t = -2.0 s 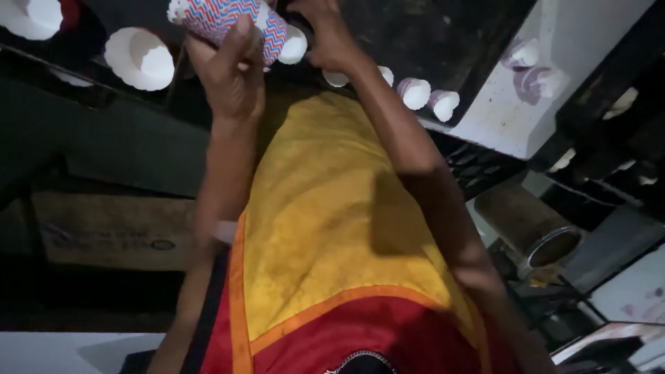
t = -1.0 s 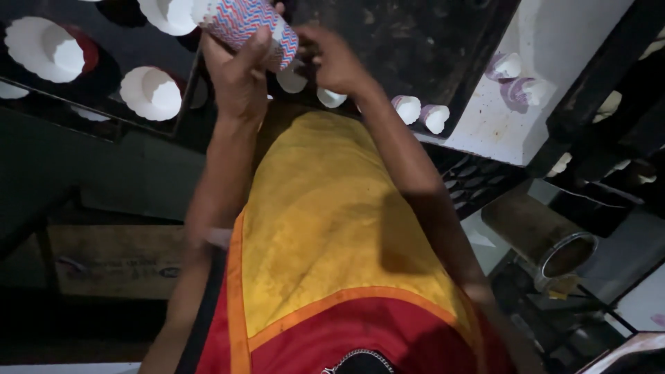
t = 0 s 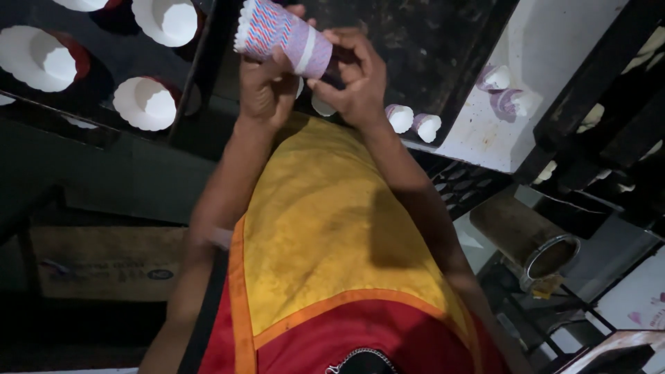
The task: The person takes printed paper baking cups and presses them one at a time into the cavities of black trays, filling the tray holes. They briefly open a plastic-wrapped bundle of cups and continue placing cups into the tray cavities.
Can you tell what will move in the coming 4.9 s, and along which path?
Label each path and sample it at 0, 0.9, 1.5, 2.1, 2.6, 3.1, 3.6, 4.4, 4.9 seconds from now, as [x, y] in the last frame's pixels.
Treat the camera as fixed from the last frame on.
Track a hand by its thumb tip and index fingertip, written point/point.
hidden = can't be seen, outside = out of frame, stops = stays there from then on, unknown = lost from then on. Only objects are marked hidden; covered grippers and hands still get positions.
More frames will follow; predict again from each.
stack of zigzag-printed baking cups: [283, 39] [301, 43] [291, 39] [212, 33] [221, 31] [225, 32] [265, 31] [220, 28] [221, 26]
zigzag-printed paper baking cup: hidden hidden hidden [293, 22] [297, 29] [302, 36] [297, 35] [288, 32] [288, 32]
left hand: [283, 55]/[276, 7] [316, 61]/[292, 6] [293, 45]/outside [222, 52]/[179, 11] [227, 49]/[178, 10] [235, 50]/[190, 12] [285, 52]/outside [250, 47]/[181, 2] [253, 44]/outside
right hand: [311, 82]/[329, 38] [336, 88]/[357, 40] [346, 84]/[372, 46] [293, 49]/[299, 9] [285, 37]/[288, 13] [291, 48]/[294, 13] [331, 60]/[321, 13] [332, 54]/[355, 19] [313, 56]/[331, 5]

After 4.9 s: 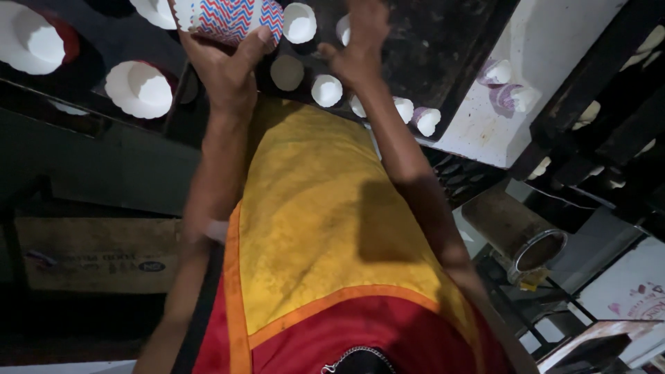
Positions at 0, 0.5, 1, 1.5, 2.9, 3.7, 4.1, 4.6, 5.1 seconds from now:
stack of zigzag-printed baking cups: [229, 18] [235, 19] [298, 28] [318, 40] [263, 23] [265, 26] [267, 29] stops
zigzag-printed paper baking cup: [298, 23] [303, 12] hidden hidden [309, 13] stops
zigzag-printed paper baking cup: [345, 29] [366, 30] [366, 30] [366, 30] [366, 30] [366, 30] [353, 38] [353, 29] [353, 29]
zigzag-printed paper baking cup: hidden hidden hidden hidden [399, 43] [389, 43] [402, 50] [380, 45] [379, 51]
left hand: [262, 38]/outside [270, 40]/outside [326, 64]/outside [316, 68]/[312, 3] [251, 31]/outside [254, 31]/outside [259, 37]/outside [255, 36]/[258, 1] [261, 39]/[267, 5]
right hand: [320, 50]/outside [305, 37]/outside [332, 62]/[330, 21] [340, 79]/[358, 33] [379, 63]/[421, 14] [373, 68]/[404, 12] [361, 44]/[358, 7] [368, 70]/[386, 12] [372, 71]/[387, 23]

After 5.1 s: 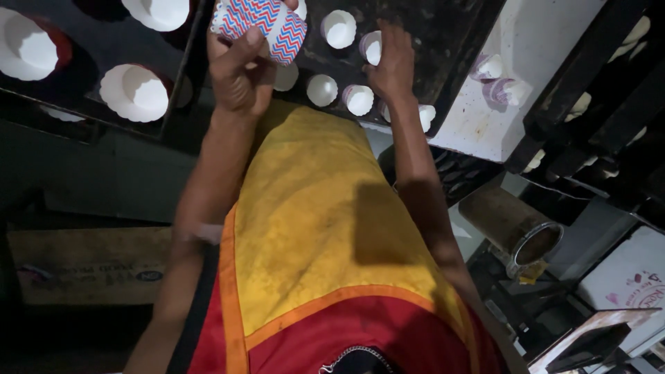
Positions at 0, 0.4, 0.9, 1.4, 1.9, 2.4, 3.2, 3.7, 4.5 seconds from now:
stack of zigzag-printed baking cups: [260, 26] [269, 25] [286, 24] [326, 32] [311, 23] [282, 27] [266, 49] [283, 84] [288, 93]
zigzag-printed paper baking cup: [372, 48] [371, 47] [293, 7] stops
zigzag-printed paper baking cup: hidden hidden hidden hidden [371, 48] [449, 33] [392, 4] [386, 4] [343, 20]
left hand: [254, 33]/outside [268, 34]/[269, 0] [289, 41]/outside [326, 56]/outside [303, 30]/outside [274, 29]/outside [262, 60]/[244, 18] [283, 96]/[251, 57] [309, 118]/[262, 70]
right hand: [365, 69]/[379, 20] [363, 74]/[380, 18] [348, 67]/[382, 10] [328, 77]/[361, 22] [350, 76]/[393, 31] [430, 54]/[463, 17] [378, 23]/outside [373, 28]/outside [314, 114]/[301, 67]

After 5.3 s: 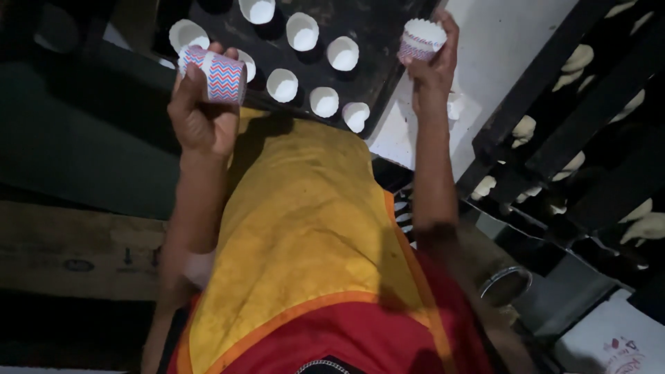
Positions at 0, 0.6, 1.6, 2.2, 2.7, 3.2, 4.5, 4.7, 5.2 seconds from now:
stack of zigzag-printed baking cups: [213, 77] [220, 76] [231, 73] [272, 86] [268, 85] [268, 87] [239, 84] [241, 83] [257, 80]
zigzag-printed paper baking cup: [421, 42] [385, 61] [381, 65] [361, 70] stops
zigzag-printed paper baking cup: hidden hidden hidden hidden hidden [278, 80] [393, 31] [393, 31] [369, 31]
left hand: [188, 70]/[200, 48] [196, 68]/[206, 46] [209, 63]/[217, 45] [263, 89]/[260, 58] [246, 77]/[250, 58] [230, 70]/[243, 54] [212, 64]/[228, 55] [214, 64]/[229, 55] [240, 71]/[243, 53]
right hand: [401, 64]/[438, 19] [375, 82]/[384, 76] [377, 90]/[377, 85] [290, 112]/[296, 74] [274, 117]/[290, 72] [294, 113]/[299, 73] [397, 52]/[395, 38] [396, 54]/[398, 40] [312, 94]/[315, 65]

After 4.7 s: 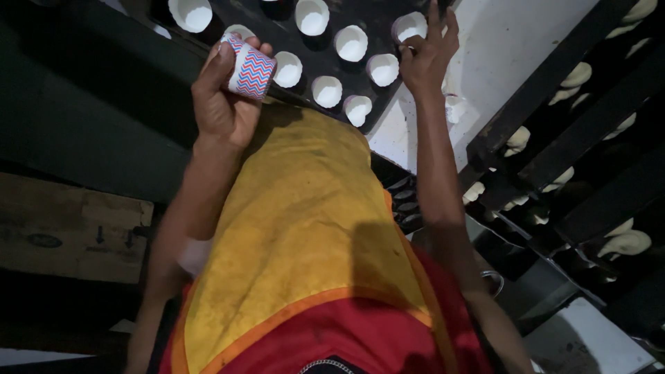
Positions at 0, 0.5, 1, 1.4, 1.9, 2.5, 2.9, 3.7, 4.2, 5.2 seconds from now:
stack of zigzag-printed baking cups: [248, 69] [267, 68] [278, 74] [280, 76] [294, 62] [289, 58] [281, 53] [261, 38] [246, 36] [249, 37]
zigzag-printed paper baking cup: hidden hidden hidden hidden hidden hidden hidden [329, 55] [411, 4] [374, 6]
left hand: [220, 46]/[237, 36] [251, 57]/[254, 36] [267, 67]/[263, 37] [269, 63]/[260, 37] [277, 58]/[276, 86] [267, 52]/[266, 78] [250, 46]/[255, 67] [230, 48]/[242, 47] [212, 43]/[226, 50] [216, 44]/[231, 54]
right hand: [406, 50]/[410, 35] [322, 87]/[328, 56] [276, 110]/[303, 58] [278, 108]/[302, 69] [287, 92]/[317, 59] [287, 92]/[313, 52] [297, 88]/[315, 66] [323, 81]/[357, 46] [417, 2]/outside [380, 25]/[383, 14]

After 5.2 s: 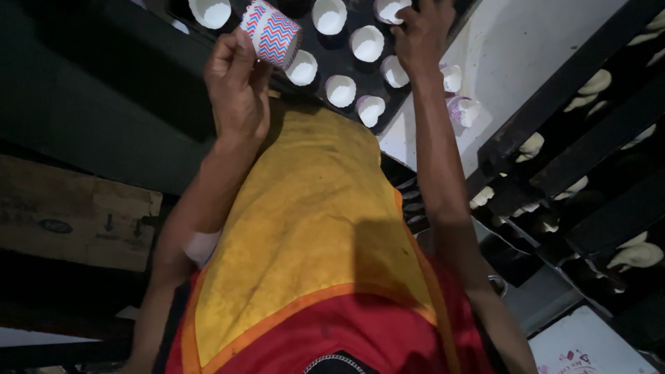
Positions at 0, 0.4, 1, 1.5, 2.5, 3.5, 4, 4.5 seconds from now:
stack of zigzag-printed baking cups: [271, 33] [298, 28] [318, 38] [323, 37] [282, 94] [282, 79] [282, 72] [265, 43]
zigzag-printed paper baking cup: hidden hidden hidden [346, 41] [394, 36] hidden hidden hidden
zigzag-printed paper baking cup: hidden hidden hidden hidden hidden [347, 96] outside hidden
left hand: [238, 39]/[252, 49] [266, 40]/[280, 42] [296, 60]/[304, 52] [293, 58]/[298, 55] [285, 73]/[278, 54] [329, 115]/[322, 106] [286, 55]/[273, 31] [251, 42]/[246, 36]
right hand: [396, 29]/[399, 17] [320, 63]/[338, 19] [327, 66]/[344, 22] [341, 66]/[358, 25] [406, 63]/outside [337, 126]/[338, 69] [358, 2]/outside unknown

